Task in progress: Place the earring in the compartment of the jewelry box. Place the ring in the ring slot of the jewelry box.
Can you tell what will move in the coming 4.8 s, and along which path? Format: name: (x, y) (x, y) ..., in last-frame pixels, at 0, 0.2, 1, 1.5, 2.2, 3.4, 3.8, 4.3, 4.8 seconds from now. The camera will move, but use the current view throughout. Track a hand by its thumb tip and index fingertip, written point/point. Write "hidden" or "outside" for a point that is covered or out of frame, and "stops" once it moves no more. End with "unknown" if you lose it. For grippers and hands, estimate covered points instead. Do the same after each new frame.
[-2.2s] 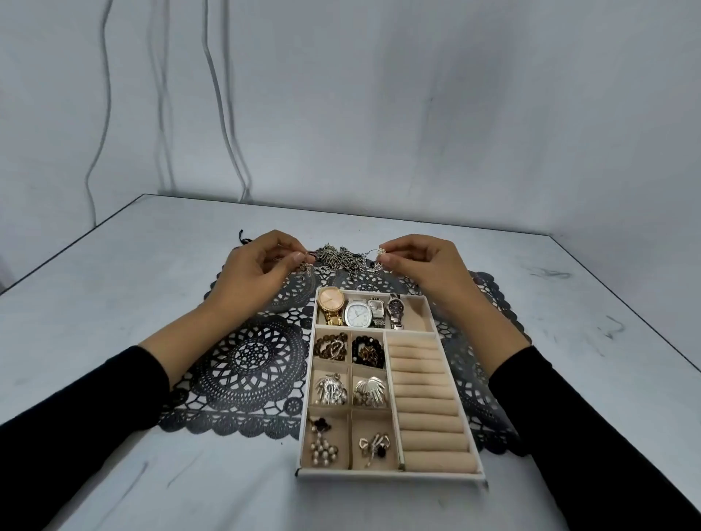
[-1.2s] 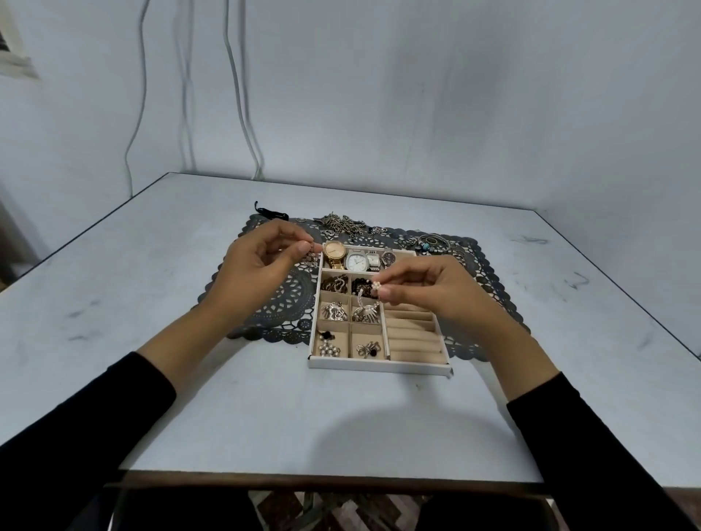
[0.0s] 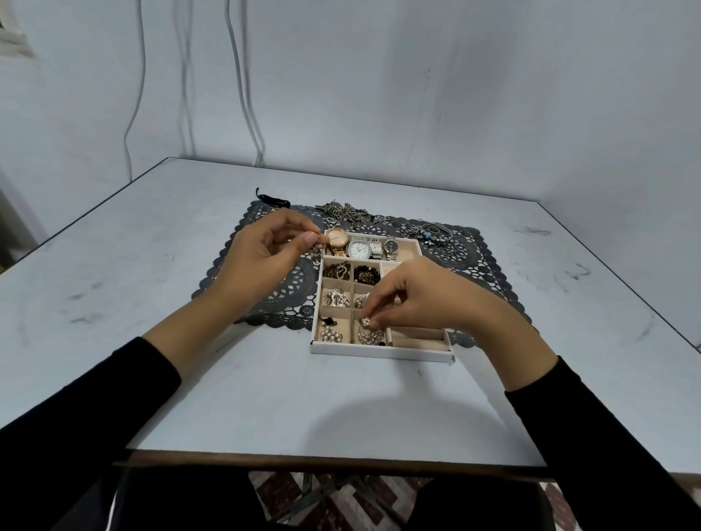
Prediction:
dangling olive bead earring: (319, 251) (319, 250) (324, 253) (339, 273) (335, 305) (338, 334) stops
left hand: (313, 238)/(317, 231) (313, 239)/(317, 232) (320, 241)/(324, 236) (332, 257)/(336, 252) (328, 287)/(334, 282) (328, 290)/(340, 280) (334, 275)/(337, 249) (390, 241)/(400, 229) (445, 237)/(454, 236)
right hand: (370, 326)/(359, 316) (368, 327)/(356, 317) (435, 258)/(429, 246) (431, 280)/(428, 266) (437, 280)/(436, 267) (437, 281)/(435, 267) (444, 277)/(442, 264) (462, 261)/(465, 248) (468, 253)/(462, 247)

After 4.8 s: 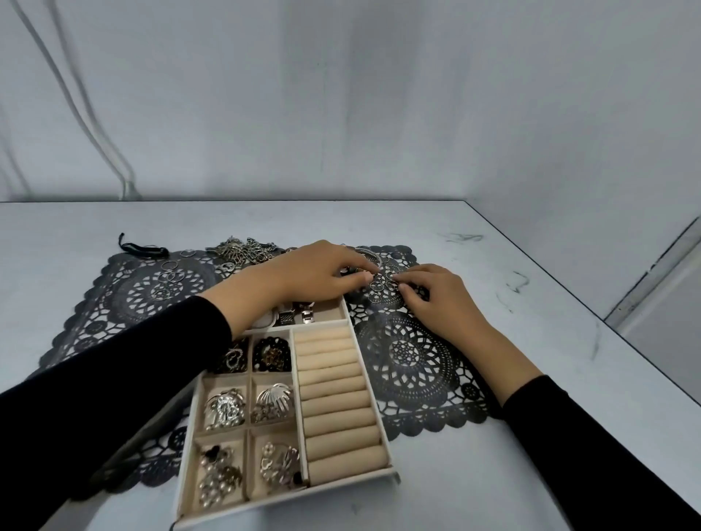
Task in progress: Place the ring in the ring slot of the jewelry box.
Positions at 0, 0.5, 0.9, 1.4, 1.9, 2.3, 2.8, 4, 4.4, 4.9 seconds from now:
thin metal ring: hidden hidden hidden (394, 287) (397, 286) (399, 282) (351, 293) (335, 333) stops
thin metal ring: hidden hidden hidden (380, 285) (375, 280) (355, 266) (302, 286) (289, 293) stops
left hand: (370, 274)/(381, 268) (382, 284)/(389, 281) (381, 286)/(386, 281) (378, 287)/(384, 276) (371, 279)/(377, 277) (352, 267)/(352, 263) (296, 292)/(295, 281) (278, 305)/(276, 291) stops
right hand: (401, 285)/(393, 276) (399, 286)/(392, 276) (398, 288)/(387, 278) (394, 289)/(391, 282) (398, 289)/(403, 282) (397, 285)/(403, 280) (355, 298)/(353, 289) (343, 333)/(332, 329) stops

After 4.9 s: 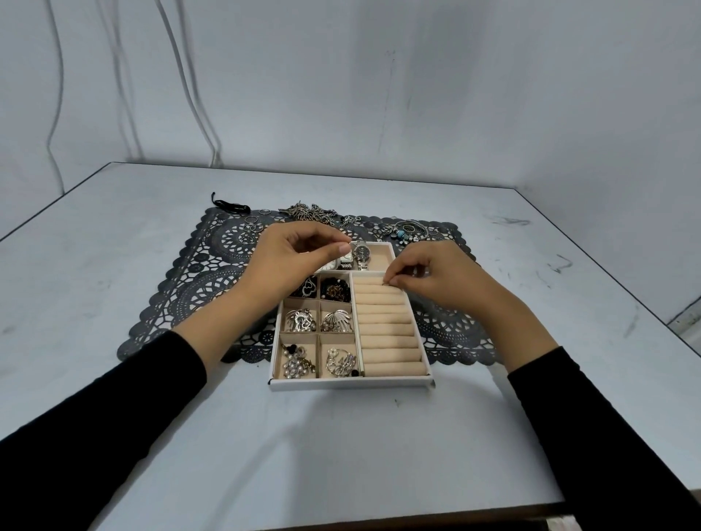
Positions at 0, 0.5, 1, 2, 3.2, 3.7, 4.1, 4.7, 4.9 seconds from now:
thin metal ring: (353, 245) (357, 256) (370, 272) (366, 282) stops
left hand: (348, 249)/(346, 239) (351, 257)/(353, 246) (368, 269)/(368, 260) (369, 278)/(372, 271) (430, 252)/(431, 245) (425, 265)/(428, 256) stops
right hand: (391, 281)/(384, 280) (409, 262)/(403, 254) (431, 285)/(431, 264) (431, 287)/(430, 270) (455, 260)/(453, 246) (453, 257)/(449, 251) (451, 256)/(444, 251) (452, 258)/(454, 252) (452, 260)/(453, 252)

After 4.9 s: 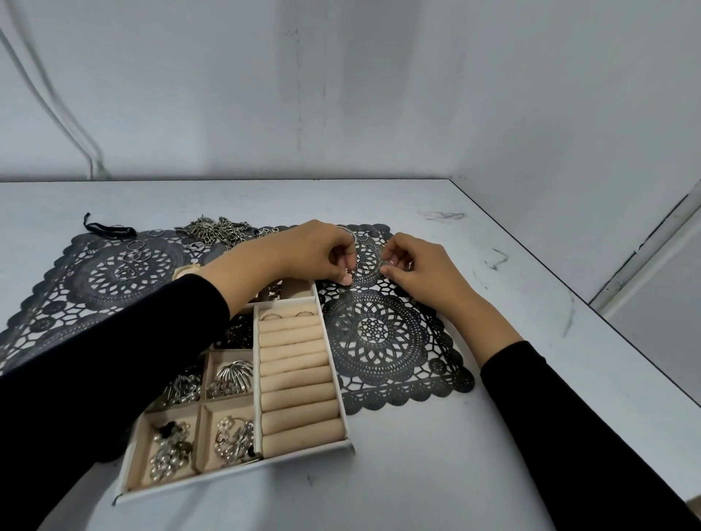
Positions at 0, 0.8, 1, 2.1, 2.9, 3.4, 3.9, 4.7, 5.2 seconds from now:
thin metal ring: (381, 266) (373, 258) (359, 265) (302, 322) stops
thin metal ring: (353, 275) (338, 254) (315, 256) (263, 266) (264, 268) (264, 268) (265, 269) (285, 308) (287, 317)
left hand: (350, 282)/(354, 269) (335, 260)/(333, 253) (309, 262)/(308, 254) (243, 280)/(239, 271) (244, 281)/(239, 272) (242, 281)/(238, 273) (243, 285)/(238, 275) (270, 320)/(268, 312) (275, 326)/(274, 318)
right hand: (382, 270)/(383, 260) (376, 262)/(373, 253) (364, 269)/(361, 256) (309, 322)/(299, 317) (308, 325)/(298, 325) (311, 327)/(298, 326) (326, 301)/(319, 288) (361, 313)/(359, 290) (360, 313)/(359, 291)

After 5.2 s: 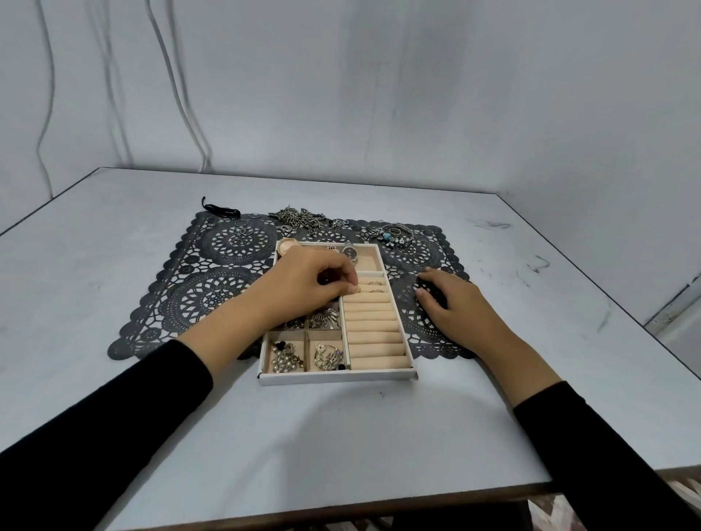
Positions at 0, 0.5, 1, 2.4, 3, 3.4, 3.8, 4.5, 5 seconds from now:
thin metal ring: hidden hidden hidden hidden hidden (421, 256) (423, 257) (424, 255) (407, 241)
left hand: (356, 287)/(355, 281) (357, 283)/(357, 278) (359, 286)/(360, 281) (423, 257)/(422, 249) (421, 260)/(420, 252) (423, 260)/(423, 253) (424, 262)/(423, 255) (423, 259)/(423, 252) (407, 241)/(405, 237)
right hand: (419, 289)/(417, 274) (419, 289)/(416, 275) (419, 289)/(416, 276) (437, 251)/(426, 238) (437, 248)/(434, 239) (435, 250)/(430, 246) (435, 252)/(435, 249) (436, 255)/(437, 249) (434, 240)/(431, 231)

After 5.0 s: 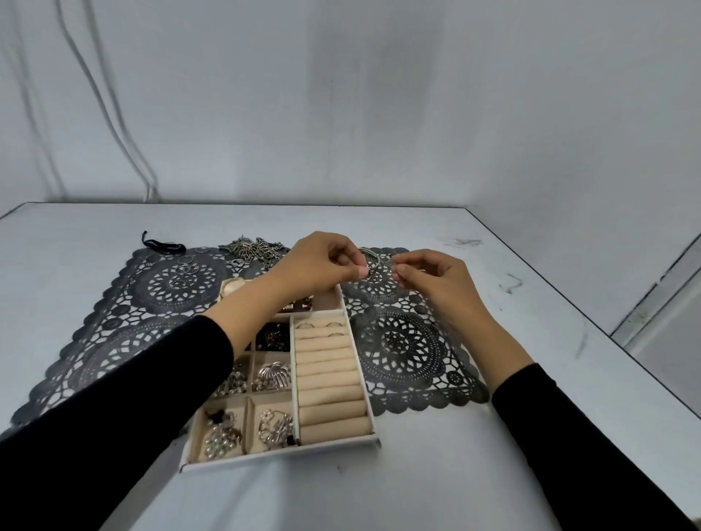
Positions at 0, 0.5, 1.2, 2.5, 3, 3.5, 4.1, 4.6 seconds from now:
thin metal ring: (393, 270) (359, 285) (333, 343) (335, 352) stops
thin metal ring: (367, 273) (306, 277) (285, 291) (292, 298) (292, 299) (292, 300) (303, 313) (307, 344)
left hand: (367, 273)/(365, 268) (302, 277)/(298, 270) (281, 289)/(276, 281) (286, 296)/(282, 289) (285, 299)/(283, 288) (286, 300)/(282, 289) (298, 314)/(294, 303) (309, 340)/(305, 332)
right hand: (397, 270)/(393, 260) (368, 285)/(365, 270) (340, 335)/(333, 329) (342, 349)/(335, 344) (341, 347)/(334, 342) (337, 346)/(332, 341) (372, 307)/(366, 297) (378, 323)/(377, 298)

